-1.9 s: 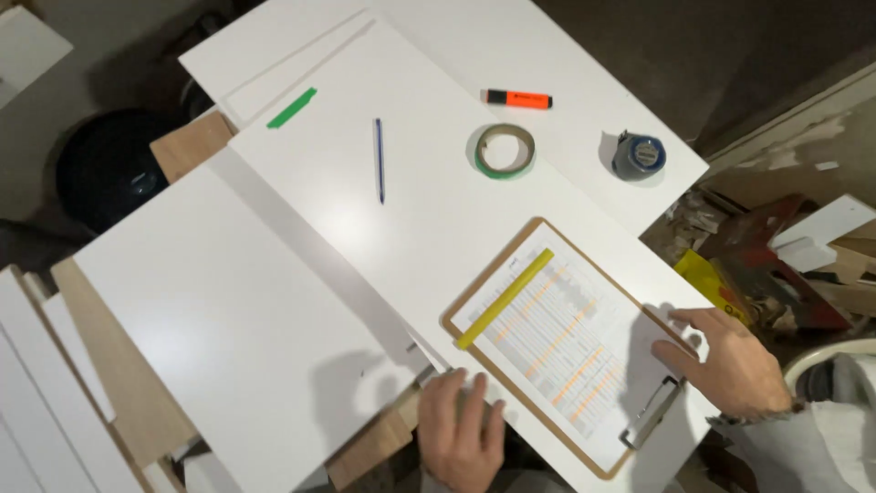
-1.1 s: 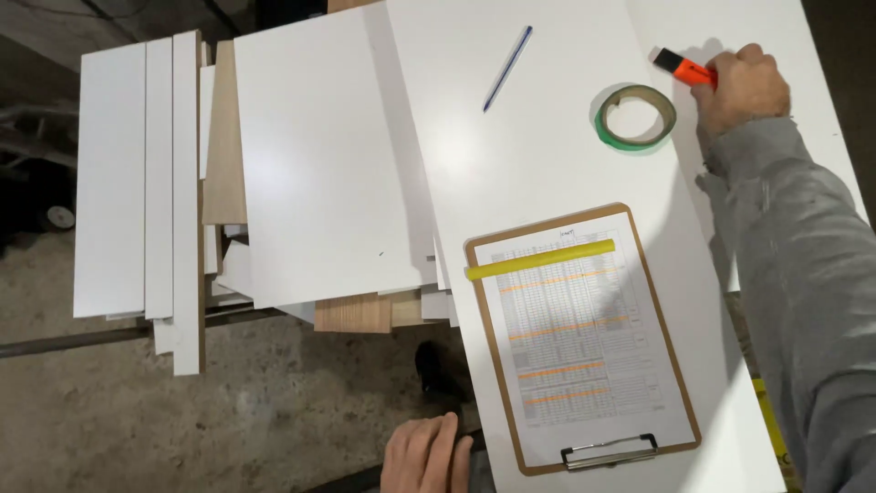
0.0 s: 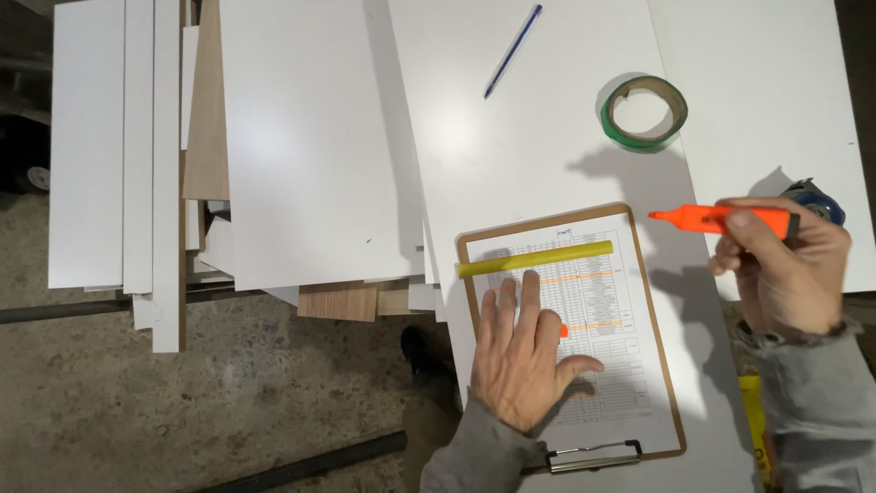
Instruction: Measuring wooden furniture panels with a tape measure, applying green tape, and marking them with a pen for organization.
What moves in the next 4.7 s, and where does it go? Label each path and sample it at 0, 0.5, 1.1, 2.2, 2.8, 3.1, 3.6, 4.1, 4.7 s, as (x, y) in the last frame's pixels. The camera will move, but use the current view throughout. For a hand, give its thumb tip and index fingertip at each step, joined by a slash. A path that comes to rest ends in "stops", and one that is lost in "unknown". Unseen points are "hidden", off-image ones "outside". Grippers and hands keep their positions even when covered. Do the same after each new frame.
orange highlighter: (725, 220) (667, 199) (524, 228) (505, 236) (497, 240) (500, 242) (514, 238) (543, 233) (576, 228)
orange highlighter cap: (563, 330) (556, 319) (559, 319) (561, 321) (561, 320) (561, 318) (555, 320) stops
yellow straightedge strip: (535, 259) (536, 260) (524, 265) (511, 266) (499, 269) (495, 269) (502, 265) (518, 262) (519, 262)
left hand: (600, 369)/(540, 336) (595, 350)/(540, 320) (595, 348)/(542, 317) (586, 347)/(539, 316) (583, 347)/(537, 312) stops
right hand: (738, 216)/(724, 216) (678, 192)/(663, 190) (520, 245)/(526, 234) (506, 254)/(512, 234) (500, 258)/(511, 239) (503, 259)/(517, 241) (514, 257)/(527, 237) (540, 253)/(551, 234) (574, 245)/(588, 227)

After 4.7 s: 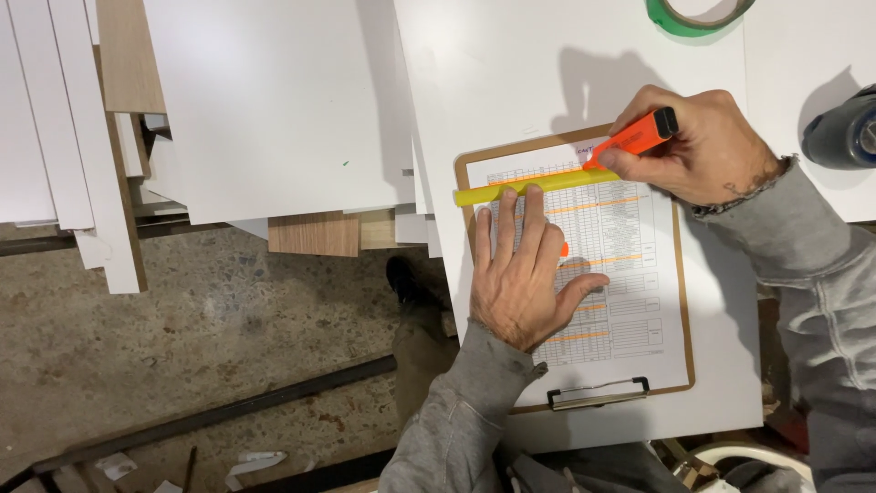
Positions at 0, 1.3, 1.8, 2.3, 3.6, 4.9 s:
orange highlighter: (632, 138) (808, 165) outside outside (78, 7) hidden
orange highlighter cap: (564, 249) (562, 247) (526, 351) (409, 417) (172, 12) hidden
clipboard with printed sheet: (575, 267) (575, 267) (575, 267) (575, 267) (315, 107) (308, 114)
yellow straightedge strip: (539, 185) (549, 182) (550, 210) (550, 210) (260, 16) outside
left hand: (605, 279)/(549, 240) (603, 278)/(546, 240) (542, 354)/(524, 340) (443, 453)/(431, 432) (244, 90)/(227, 83) outside
right hand: (608, 164)/(625, 140) (745, 157)/(762, 143) (611, 411)/(632, 394) (465, 450)/(471, 442) (310, 138)/(377, 105) outside

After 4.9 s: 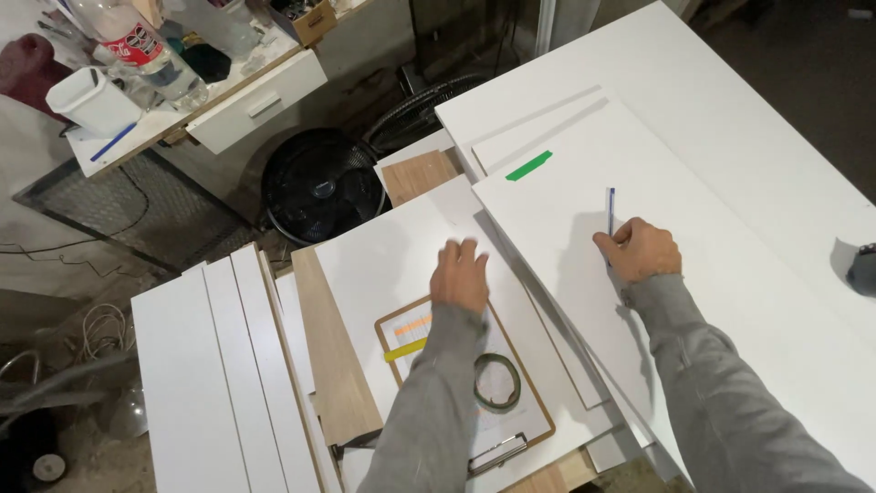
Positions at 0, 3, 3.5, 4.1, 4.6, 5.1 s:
long white panel with green tape: (705, 301) (638, 312) hidden hidden outside hidden
left hand: (485, 257)/(474, 246) (199, 389)/(257, 374) unknown

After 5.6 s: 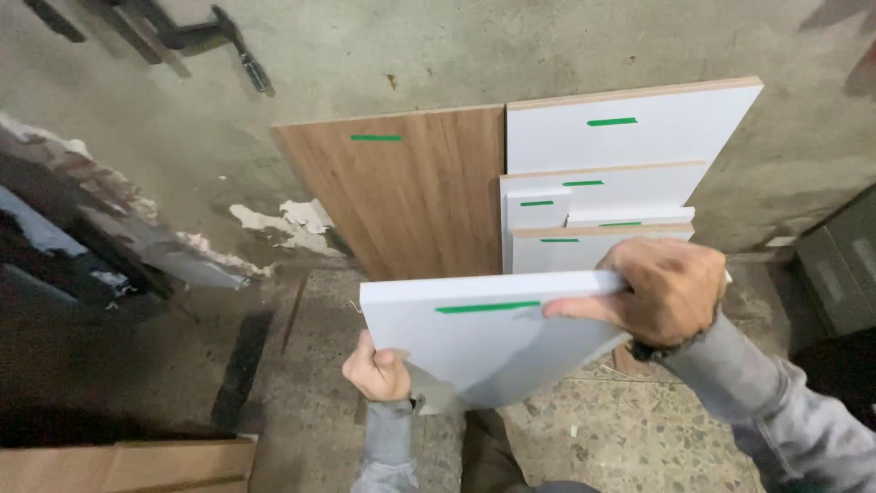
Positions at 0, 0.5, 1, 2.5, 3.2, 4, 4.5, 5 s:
long white panel with green tape: (486, 349) (425, 172) (432, 163) (474, 185) (485, 182) (480, 185) (497, 172) (510, 166)
left hand: (382, 348)/(384, 321) (378, 181)/(376, 173) (392, 183)/(391, 172) (434, 199)/(437, 193) (454, 190)/(452, 187) (440, 189)/(441, 179) (445, 183)/(446, 180) (462, 174)/(465, 163)
right hand: (552, 319)/(630, 296) (460, 139)/(495, 117) (462, 136)/(490, 117) (518, 164)/(526, 153) (539, 171)/(554, 163) (529, 184)/(546, 171) (534, 166)/(557, 151) (556, 166)/(578, 152)

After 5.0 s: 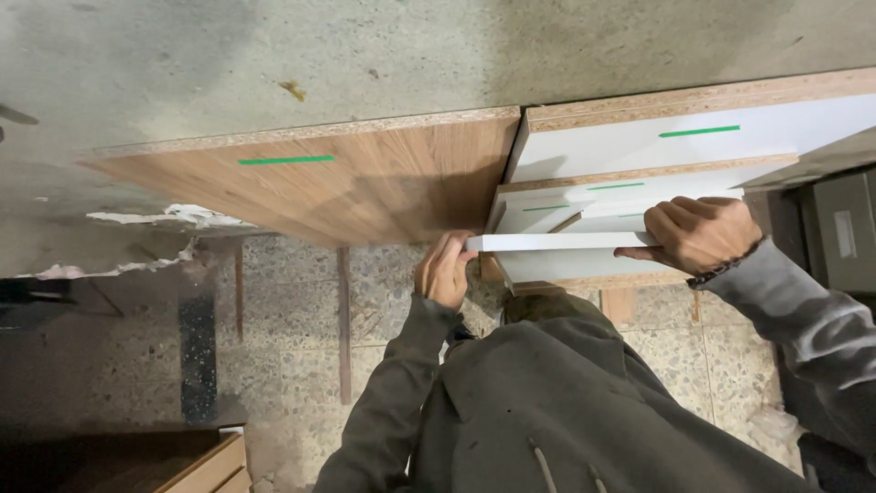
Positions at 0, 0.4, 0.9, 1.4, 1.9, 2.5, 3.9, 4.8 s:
long white panel with green tape: (547, 244) (544, 249) (526, 236) (517, 236) (507, 220) (522, 217) stops
left hand: (464, 250)/(469, 234) (476, 253)/(475, 242) (463, 243)/(466, 232) (459, 248)/(465, 224) (457, 209)/(440, 192) (468, 204)/(454, 196) (464, 209)/(458, 202) (474, 205)/(454, 184)
right hand: (626, 248)/(669, 230) (612, 248)/(633, 221) (577, 231)/(596, 205) (566, 228)/(579, 204) (576, 194)/(575, 181) (597, 194)/(604, 172) (608, 185)/(612, 169) (694, 275)/(708, 269)

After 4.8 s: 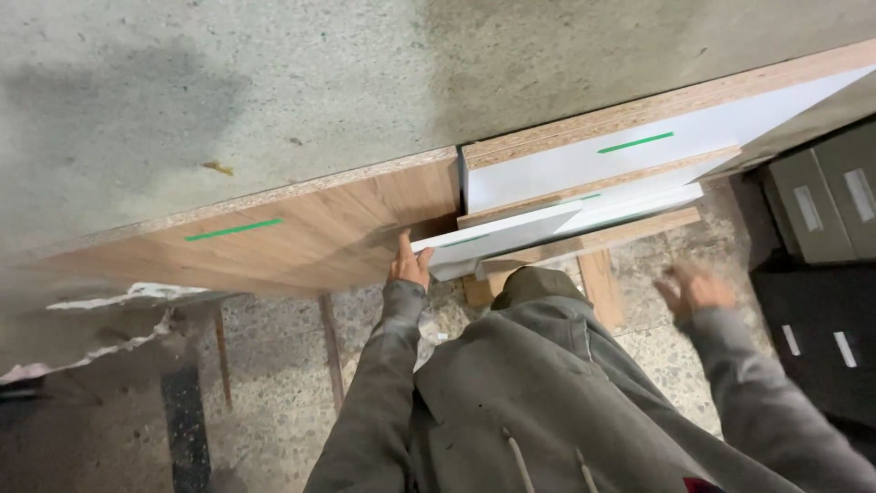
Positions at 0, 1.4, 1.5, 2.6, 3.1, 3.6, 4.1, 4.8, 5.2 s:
long white panel with green tape: (490, 244) (471, 239) (471, 239) (478, 253) (481, 254) (475, 249) (484, 242) (496, 237) (496, 236)
left hand: (429, 247)/(407, 229) outside outside (407, 245)/(394, 246) (416, 251)/(403, 249) (405, 257)/(402, 252) (410, 242)/(411, 245) (425, 237)/(423, 243) (422, 249)/(419, 254)
right hand: (653, 285)/(667, 277) (669, 372)/(674, 360) (674, 379)/(680, 368) (755, 487)/(759, 484) (706, 430)/(712, 426) outside outside outside outside

